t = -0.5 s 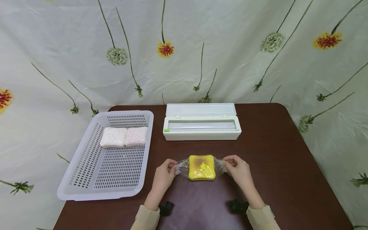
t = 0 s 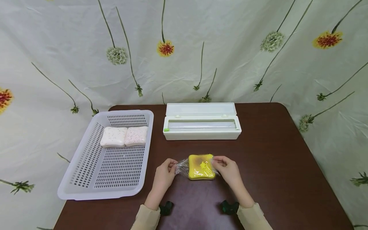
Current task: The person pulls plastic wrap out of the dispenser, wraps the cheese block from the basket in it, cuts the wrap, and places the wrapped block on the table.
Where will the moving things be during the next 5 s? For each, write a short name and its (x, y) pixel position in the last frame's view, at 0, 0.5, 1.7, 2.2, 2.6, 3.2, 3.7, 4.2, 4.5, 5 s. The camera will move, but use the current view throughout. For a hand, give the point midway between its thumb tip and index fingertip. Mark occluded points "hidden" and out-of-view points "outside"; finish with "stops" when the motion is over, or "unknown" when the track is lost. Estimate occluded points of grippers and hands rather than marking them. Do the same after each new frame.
left hand: (169, 165) (169, 164) (184, 161) (189, 166) (189, 166) (185, 168) (188, 171) (189, 161) (186, 156) (182, 156)
right hand: (204, 160) (203, 162) (198, 167) (199, 168) (198, 170) (206, 167) (201, 170) (203, 159) (204, 154) (199, 159)

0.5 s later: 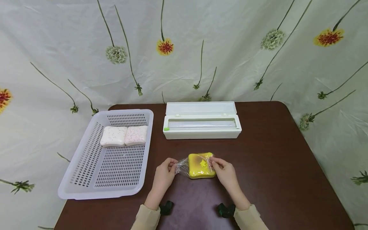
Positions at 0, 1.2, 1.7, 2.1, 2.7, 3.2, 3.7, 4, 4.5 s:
left hand: (169, 164) (184, 161) (190, 165) (190, 165) (185, 167) (188, 170) (189, 160) (186, 155) (182, 155)
right hand: (203, 161) (198, 166) (199, 167) (198, 169) (206, 166) (201, 169) (203, 158) (204, 153) (199, 158)

